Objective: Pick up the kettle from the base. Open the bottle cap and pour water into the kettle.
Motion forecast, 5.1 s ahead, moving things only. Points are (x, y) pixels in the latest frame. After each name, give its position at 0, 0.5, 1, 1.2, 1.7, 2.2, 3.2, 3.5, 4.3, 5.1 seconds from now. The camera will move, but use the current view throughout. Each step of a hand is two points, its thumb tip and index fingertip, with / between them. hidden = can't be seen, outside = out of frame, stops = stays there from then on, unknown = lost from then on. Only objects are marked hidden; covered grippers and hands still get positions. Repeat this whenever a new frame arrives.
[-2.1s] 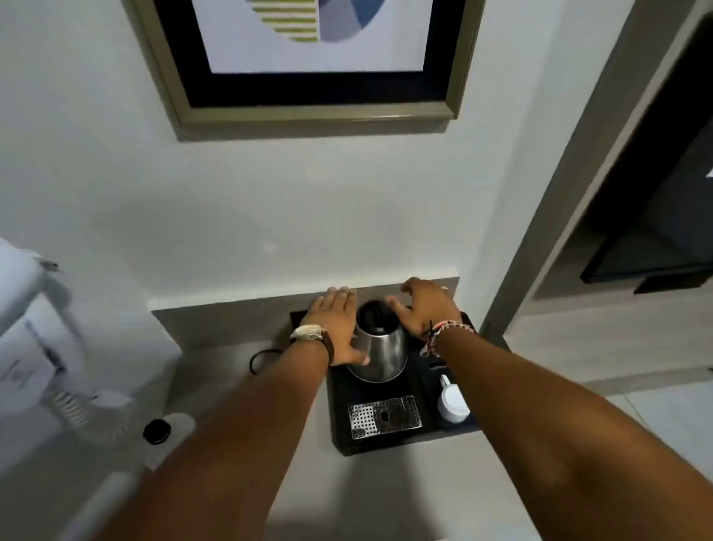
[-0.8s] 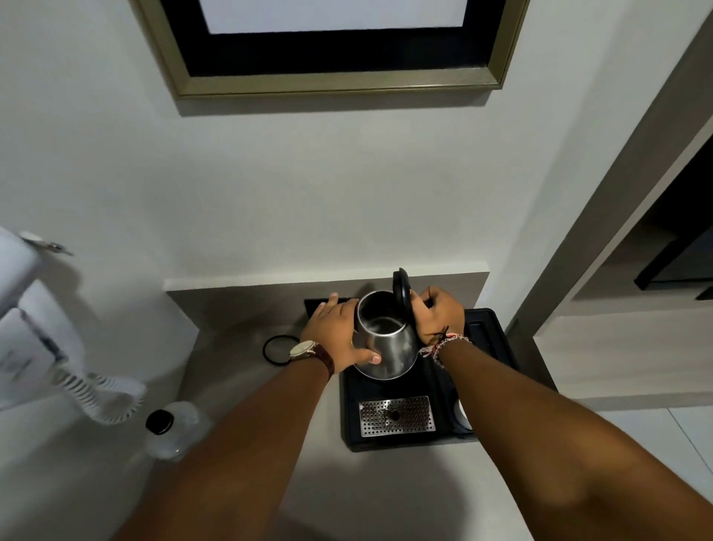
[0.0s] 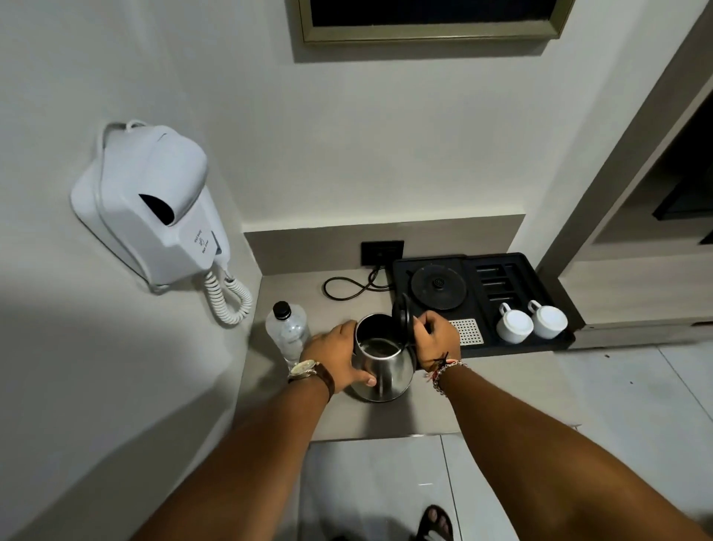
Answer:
clear plastic water bottle: (290, 336) (290, 336) (290, 336) (290, 336) (290, 336) (290, 336) (298, 339) (318, 372) (357, 368) (358, 373)
black bottle cap: (282, 310) (282, 310) (282, 310) (282, 310) (288, 297) (340, 392) (344, 404) stops
left hand: (376, 381)/(359, 327) (376, 385)/(361, 328) (322, 384)/(316, 341) (286, 322)/(273, 293) (300, 300)/(280, 293) (336, 397)/(336, 385) (322, 345)/(292, 323) (334, 387)/(313, 353) (349, 396)/(336, 356) (343, 398)/(334, 365)
right hand: (412, 317)/(417, 334) (418, 328)/(413, 330) (373, 360)/(419, 329) (373, 362)/(418, 330) (373, 361)/(418, 329) (374, 361)/(418, 330) (375, 362)/(415, 331) (378, 366)/(416, 329) stops

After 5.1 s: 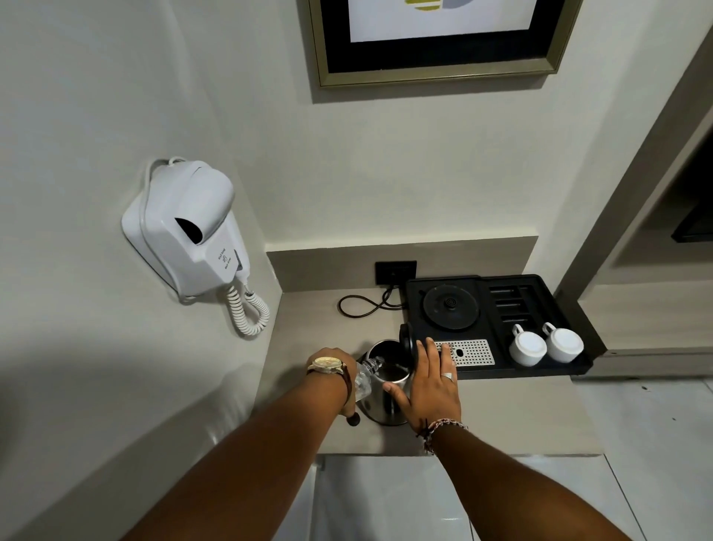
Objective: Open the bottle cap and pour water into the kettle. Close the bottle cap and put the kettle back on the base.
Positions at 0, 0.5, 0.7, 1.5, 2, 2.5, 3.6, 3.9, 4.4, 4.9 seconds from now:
clear plastic water bottle: (359, 383) (357, 380) (337, 398) (307, 351) stops
black bottle cap: (353, 419) (353, 419) (353, 419) (353, 419) (353, 419) (347, 426) (309, 351) (297, 328) stops
left hand: (348, 409)/(341, 378) (352, 409)/(341, 372) (357, 405)/(340, 367) (326, 359)/(297, 334) (354, 427)/(340, 408) (347, 423)/(333, 415) (345, 336)/(339, 293) (405, 362)/(403, 333) (387, 412)/(374, 340) (405, 395)/(378, 339)
right hand: (386, 379)/(422, 348) (386, 378)/(422, 348) (386, 378)/(422, 348) (386, 379)/(423, 347) (387, 379)/(424, 346) (391, 383)/(429, 351) (388, 380)/(421, 349) (394, 384)/(421, 343) (396, 401)/(421, 343) (407, 339)/(420, 355)

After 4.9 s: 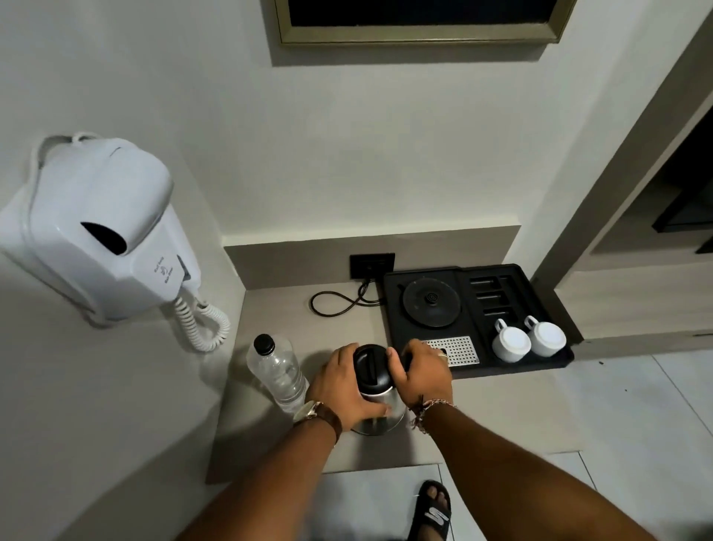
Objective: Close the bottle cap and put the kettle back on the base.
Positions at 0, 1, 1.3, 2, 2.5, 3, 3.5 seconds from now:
stainless steel kettle with black lid: (377, 388) (450, 268) (450, 266) (452, 272) (457, 274) (462, 282) (462, 282)
left hand: (391, 413)/(358, 349) (463, 283)/(432, 238) (460, 281)/(427, 233) (457, 292)/(431, 242) (470, 290)/(444, 227) (453, 299)/(445, 230) (472, 275)/(463, 234)
right hand: (391, 348)/(404, 363) (461, 235)/(469, 249) (462, 231)/(470, 245) (463, 239)/(471, 254) (469, 244)/(474, 255) (468, 258)/(468, 242) (489, 280)/(497, 248)

